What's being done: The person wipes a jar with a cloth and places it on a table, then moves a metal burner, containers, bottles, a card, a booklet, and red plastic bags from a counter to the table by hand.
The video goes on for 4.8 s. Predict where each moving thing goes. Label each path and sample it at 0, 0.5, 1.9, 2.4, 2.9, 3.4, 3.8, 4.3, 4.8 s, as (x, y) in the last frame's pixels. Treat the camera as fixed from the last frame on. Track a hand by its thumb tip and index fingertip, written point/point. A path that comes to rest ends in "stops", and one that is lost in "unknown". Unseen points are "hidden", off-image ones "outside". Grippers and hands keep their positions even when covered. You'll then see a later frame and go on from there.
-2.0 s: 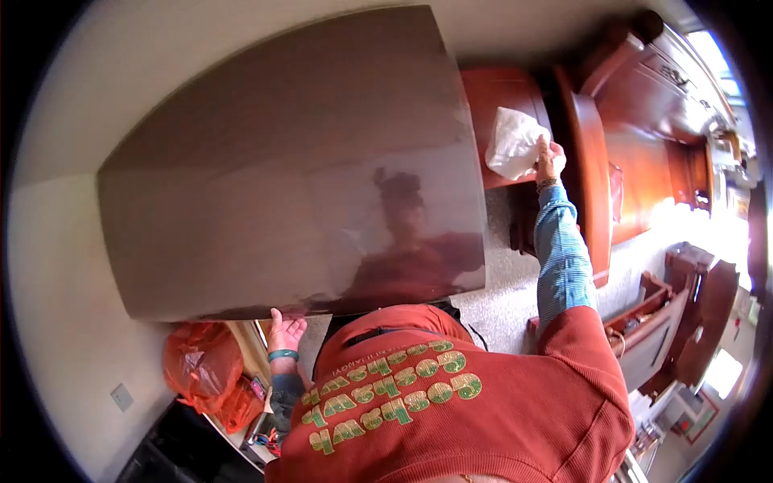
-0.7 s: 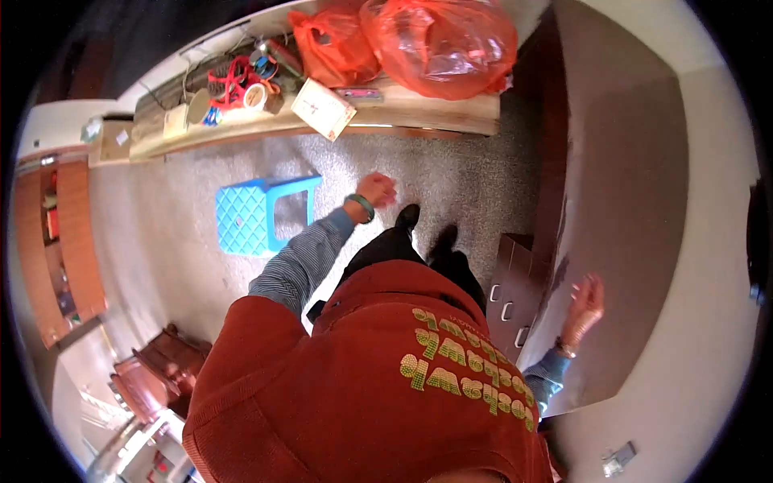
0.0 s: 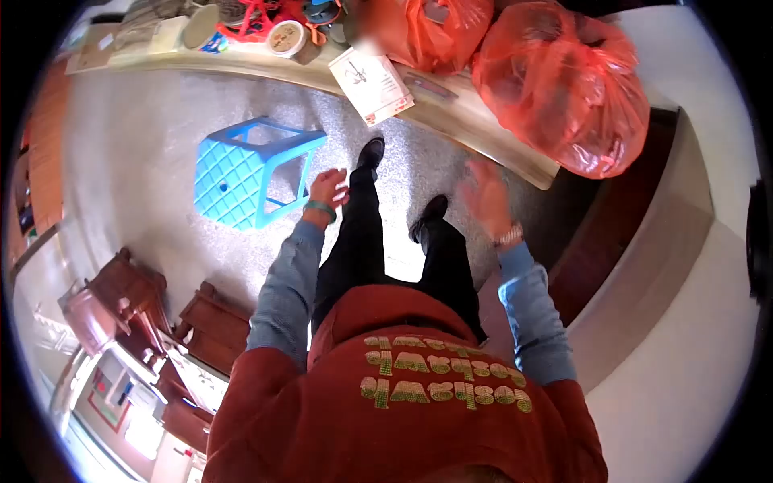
clear jar with white lid: (290, 41) (290, 41) (290, 41) (278, 44) (313, 61) (528, 102) (632, 282) (566, 371) (550, 391)
left hand: (343, 171)/(338, 169) (325, 96)/(299, 97) (295, 44)/(261, 19) (288, 48)/(254, 28) (281, 65)/(272, 39) (554, 140)/(538, 62) (622, 324)/(647, 255) (579, 390)/(589, 354) (561, 406)/(564, 390)
right hand: (459, 188)/(464, 165) (414, 82)/(422, 66) outside (343, 63)/(349, 62) (341, 49)/(355, 29) (590, 169)/(553, 140) (651, 332)/(656, 294) (571, 401)/(577, 387) (491, 456)/(493, 451)

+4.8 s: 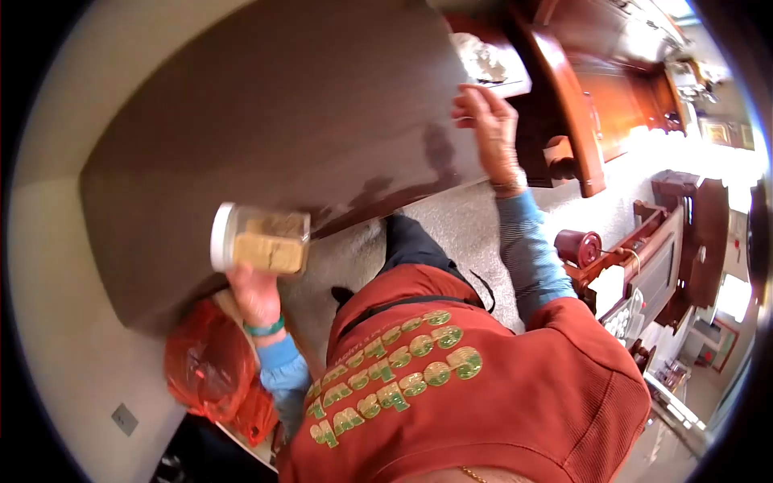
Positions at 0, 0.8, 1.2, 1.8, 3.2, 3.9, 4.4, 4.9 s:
clear jar with white lid: (261, 239) (473, 327) (530, 361) (613, 327) (623, 343) (600, 364) (566, 405) (544, 403)
pink cloth: hidden (608, 365) (608, 365) (608, 365) (599, 363) (617, 364) (567, 372) (545, 360)
left hand: (237, 266)/(238, 235) (470, 337)/(467, 258) (538, 369)/(547, 329) (624, 321)/(615, 314) (631, 338)/(623, 339) (602, 369)/(607, 352) (561, 411)/(565, 396) (543, 406)/(531, 410)
right hand: (468, 91)/(460, 89) (482, 348)/(476, 303) (535, 370)/(532, 342) (610, 346)/(605, 341) (595, 369)/(597, 369) (615, 375)/(621, 367) (566, 361)/(551, 362) (554, 359)/(526, 361)

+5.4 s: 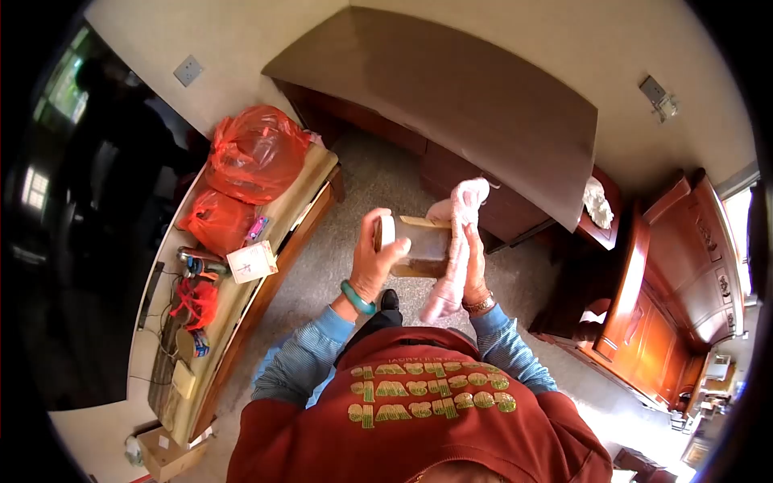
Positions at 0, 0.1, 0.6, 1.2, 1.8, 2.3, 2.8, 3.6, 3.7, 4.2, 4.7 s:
clear jar with white lid: (414, 246) (401, 224) (390, 157) (365, 57) (354, 20) (349, 14) (334, 3) (366, 9) (371, 10) (390, 2) (390, 2)
pink cloth: (458, 245) (424, 212) (379, 79) outside outside outside outside (372, 21) (371, 18) (343, 8) (313, 7)
left hand: (406, 244)/(389, 214) (386, 214)/(377, 192) (362, 149)/(382, 102) (352, 31)/(354, 26) (336, 6)/(332, 4) (337, 6)/(326, 3) outside (366, 1)/outside (371, 3)/outside (335, 4)/(339, 10) (328, 65)/(343, 69)
right hand: (471, 224)/(448, 214) (458, 198)/(439, 187) (389, 135)/(374, 131) (393, 23)/(385, 34) (387, 5)/(372, 7) (377, 4)/(368, 6) (370, 12)/(363, 18) (383, 19)/(375, 29) (381, 17)/(373, 27) (359, 10)/(352, 22) (335, 37)/(329, 42)

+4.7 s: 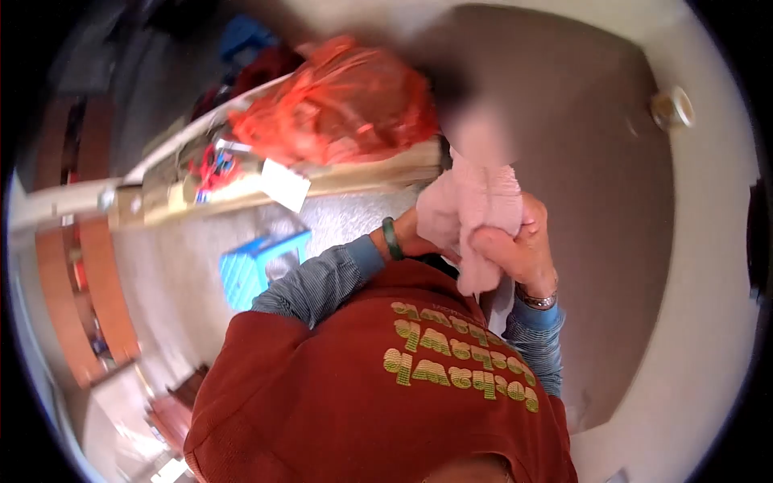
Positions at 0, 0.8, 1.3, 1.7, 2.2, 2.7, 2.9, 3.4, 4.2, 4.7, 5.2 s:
pink cloth: (471, 217) (374, 218) (314, 210) (328, 215) (313, 196) (351, 192) (350, 170) (344, 168) stops
left hand: (451, 193)/(479, 199) (228, 186)/(225, 191) (235, 162)/(215, 171) (202, 177)/(197, 194) (246, 226)/(254, 227) (305, 199)/(328, 205) (326, 185)/(340, 184) (256, 214)/(263, 215) (189, 186)/(202, 175) (195, 192)/(210, 181) (205, 185)/(214, 177)
right hand: (475, 236)/(469, 210) (335, 220)/(349, 215) (279, 205)/(290, 201) (294, 207)/(307, 204) (287, 205)/(299, 195) (319, 193)/(334, 183) (327, 176)/(329, 157) (316, 186)/(320, 175) (191, 156)/(203, 157) stops

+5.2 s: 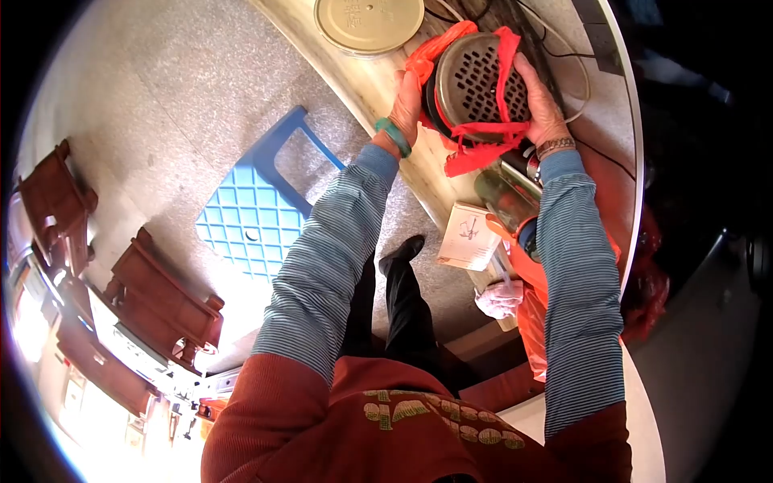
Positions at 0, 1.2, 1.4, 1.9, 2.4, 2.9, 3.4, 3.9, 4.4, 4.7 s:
round perforated metal burner with red straps: (479, 87) (476, 85) (483, 88) (485, 88) (496, 83) (499, 87) (574, 226) (604, 457) (549, 452) (523, 456)
small red plastic bag: (428, 63) (424, 65) (428, 67) (428, 67) (440, 68) (429, 84) (446, 198) (568, 456) (539, 443) (525, 445)
left hand: (406, 66)/(426, 68) (405, 71)/(411, 73) (410, 79)/(416, 78) (416, 72)/(422, 73) (424, 63)/(436, 65) (409, 76)/(412, 91) (414, 209)/(436, 190) (577, 475)/(580, 459) (546, 447)/(545, 442) (529, 456)/(528, 449)
right hand: (522, 55)/(500, 55) (519, 56)/(497, 56) (521, 55)/(500, 55) (522, 54)/(504, 53) (535, 49)/(515, 52) (536, 50)/(509, 51) (679, 252)/(643, 190) outside/(656, 455) (559, 473)/(563, 457) (534, 472)/(538, 460)

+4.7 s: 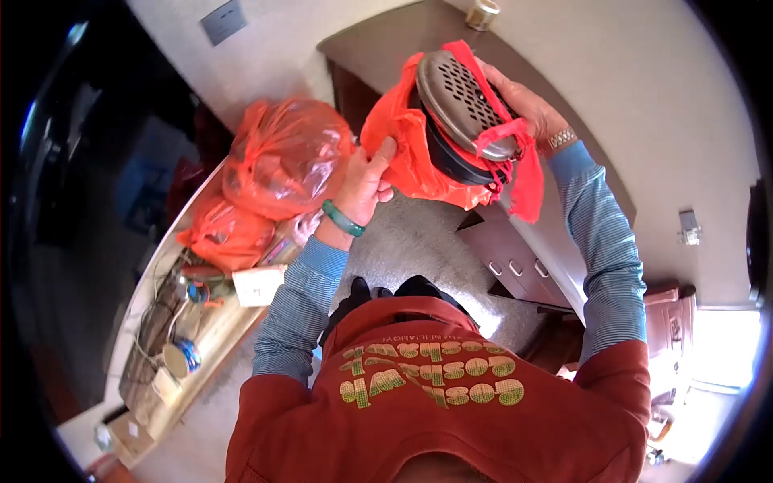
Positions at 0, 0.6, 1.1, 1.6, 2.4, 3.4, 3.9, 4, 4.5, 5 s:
round perforated metal burner with red straps: (465, 111) (525, 75) (519, 46) (515, 38) (511, 29) (510, 37) (505, 26) (507, 13) outside outside
small red plastic bag: (402, 147) (490, 79) (495, 49) (506, 48) (484, 59) (518, 50) (518, 50) (518, 50) (518, 50) (522, 36)
left hand: (391, 139)/(393, 142) (461, 83)/(466, 89) (473, 33)/(485, 46) (480, 24)/(489, 42) (464, 53)/(462, 58) (493, 26)/(479, 41) (482, 14)/(473, 24) outside/(477, 7) outside outside
right hand: (479, 61)/(454, 71) (542, 47)/(525, 57) (535, 27)/(522, 40) (529, 17)/(517, 27) (512, 58)/(519, 18) (529, 36)/(525, 45) (527, 21)/(530, 34) (531, 7)/(531, 18) (532, 22)/(529, 29) (534, 68)/(529, 56)

